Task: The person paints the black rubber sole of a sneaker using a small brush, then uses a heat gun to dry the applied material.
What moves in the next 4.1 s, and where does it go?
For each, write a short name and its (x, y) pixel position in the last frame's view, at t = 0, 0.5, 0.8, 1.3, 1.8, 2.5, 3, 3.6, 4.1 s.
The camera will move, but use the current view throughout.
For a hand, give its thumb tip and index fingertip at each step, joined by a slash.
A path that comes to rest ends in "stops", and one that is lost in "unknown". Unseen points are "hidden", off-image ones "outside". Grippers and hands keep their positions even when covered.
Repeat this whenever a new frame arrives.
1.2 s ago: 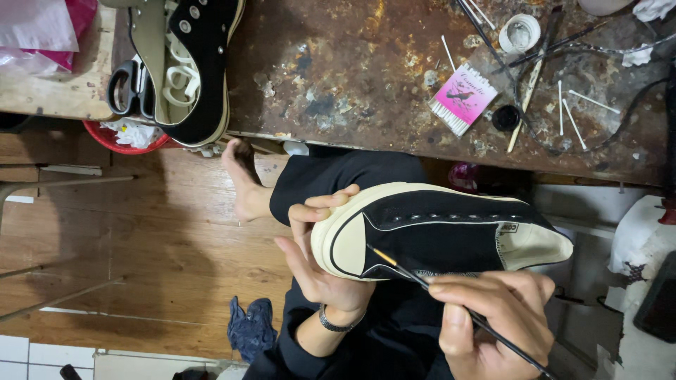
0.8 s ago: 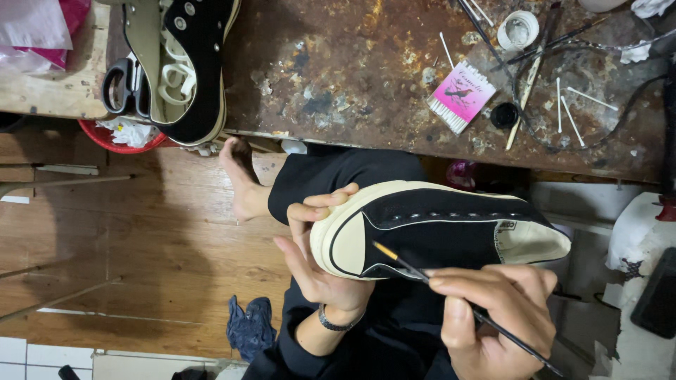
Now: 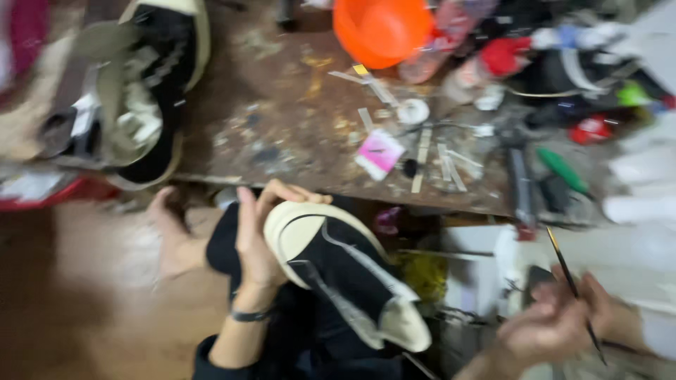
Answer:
black sneaker with cream toe cap, unlaced: (343, 277) (362, 286) (361, 291) (378, 298) stops
small black-handled paintbrush: (575, 292) (546, 160) (554, 183) (573, 237) (606, 330) (588, 354) (584, 359) (585, 372) (585, 376)
black heat gun with red nozzle: (521, 182) (525, 184) (544, 195) (615, 264) (595, 295) (563, 309) (552, 311) (563, 320) (563, 328)
left hand: (243, 190)/(298, 207) (323, 162)/(373, 198) (333, 161)/(367, 201) (355, 166)/(385, 206) (353, 169)/(381, 208) (357, 169)/(387, 211) (352, 169)/(383, 211) stops
right hand: (580, 300)/(586, 274) (513, 159)/(539, 149) (535, 166)/(558, 151) (663, 258)/(648, 247) (606, 308)/(659, 286) (581, 324)/(661, 324) (574, 333)/(673, 350) (570, 342)/(667, 353) (574, 353)/(655, 344)

